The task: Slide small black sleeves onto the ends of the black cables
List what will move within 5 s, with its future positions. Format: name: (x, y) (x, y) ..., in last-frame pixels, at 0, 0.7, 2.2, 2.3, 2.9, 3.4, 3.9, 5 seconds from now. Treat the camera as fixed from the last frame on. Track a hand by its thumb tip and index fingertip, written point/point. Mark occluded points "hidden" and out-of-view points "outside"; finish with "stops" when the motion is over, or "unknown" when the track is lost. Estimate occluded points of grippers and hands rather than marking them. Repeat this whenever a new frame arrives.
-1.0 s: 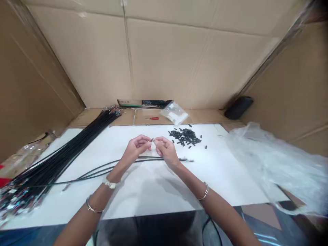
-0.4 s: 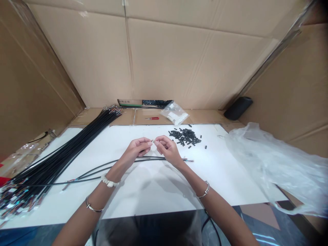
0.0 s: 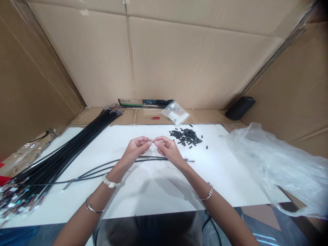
left hand: (152, 143)/(151, 143) (155, 145)/(152, 145) (154, 147)/(156, 148) (154, 147)/(156, 148) (154, 149)/(156, 151) (153, 147)/(155, 149) (151, 145)/(152, 147) (151, 144)/(152, 148)
right hand: (157, 142)/(154, 144) (157, 144)/(156, 146) (158, 145)/(157, 147) (157, 144)/(157, 147) (157, 145)/(159, 151) (157, 143)/(157, 150) (161, 147)/(156, 139) (157, 146)/(156, 147)

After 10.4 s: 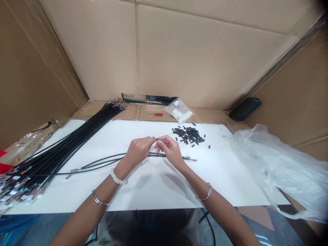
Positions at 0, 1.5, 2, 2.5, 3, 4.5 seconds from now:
black cable: (92, 163) (96, 164) (98, 164) (96, 164) (96, 158) (107, 154)
left hand: (152, 142)/(154, 145) (157, 146)/(156, 140) (156, 143)/(155, 148) (150, 142)/(150, 146) (150, 140)/(149, 142) (157, 148)/(159, 149)
right hand: (158, 141)/(158, 143) (161, 144)/(158, 147) (163, 141)/(161, 144) (170, 134)/(168, 136) (164, 141)/(163, 142) (160, 143)/(163, 151)

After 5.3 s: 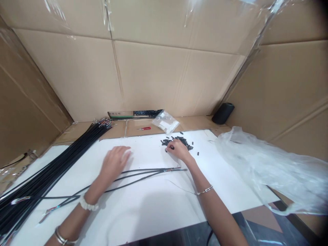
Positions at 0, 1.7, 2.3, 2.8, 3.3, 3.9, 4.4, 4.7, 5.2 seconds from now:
black cable: hidden hidden hidden (40, 168) (41, 169) (76, 182) (74, 184) stops
small black sleeve: (167, 148) (161, 141) (162, 141) (162, 141) (161, 145) (156, 157) hidden hidden hidden
right hand: (168, 149)/(168, 150) (165, 142)/(163, 142) (165, 142)/(164, 140) (163, 142)/(163, 143) (160, 144)/(163, 150) (153, 147)/(150, 160) (149, 152)/(152, 161) stops

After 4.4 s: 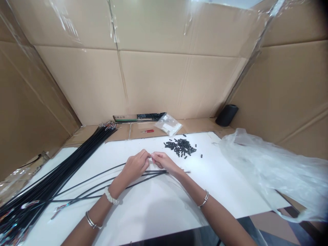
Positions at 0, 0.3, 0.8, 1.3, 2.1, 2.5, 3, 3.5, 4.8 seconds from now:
small black sleeve: hidden hidden hidden hidden (152, 157) (150, 158) (148, 158) stops
left hand: (148, 159)/(148, 161) (147, 159)/(148, 161) (150, 158)/(150, 160) (148, 154)/(149, 158) (149, 158)/(149, 162) (149, 158)/(150, 163) (148, 161)/(148, 157) (143, 162)/(143, 168) (145, 161)/(144, 165)
right hand: (152, 154)/(155, 162) (152, 155)/(155, 162) (153, 154)/(155, 161) (154, 157)/(151, 156) (154, 155)/(153, 156) (152, 156)/(152, 158) (150, 157)/(150, 159) (147, 161)/(147, 163) (155, 155)/(153, 155)

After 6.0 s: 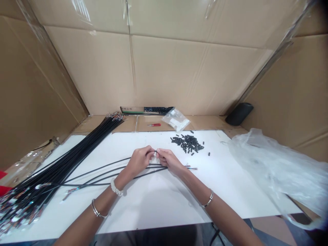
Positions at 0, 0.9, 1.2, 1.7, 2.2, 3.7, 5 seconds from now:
black cable: (90, 172) (90, 171) (91, 169) (91, 172) (91, 167) (93, 168) (90, 181)
small black sleeve: (155, 151) (157, 150) (157, 152) (155, 153) (155, 155) (157, 154) (154, 159)
left hand: (153, 152)/(155, 156) (153, 153)/(156, 154) (152, 155)/(156, 156) (153, 154)/(154, 161) (151, 156)/(154, 158) (149, 156)/(154, 157) (155, 162)/(154, 164)
right hand: (158, 149)/(158, 158) (159, 152)/(158, 157) (159, 152)/(158, 160) (158, 153)/(158, 161) (159, 155)/(160, 165) (160, 155)/(160, 162) (157, 161)/(157, 166)

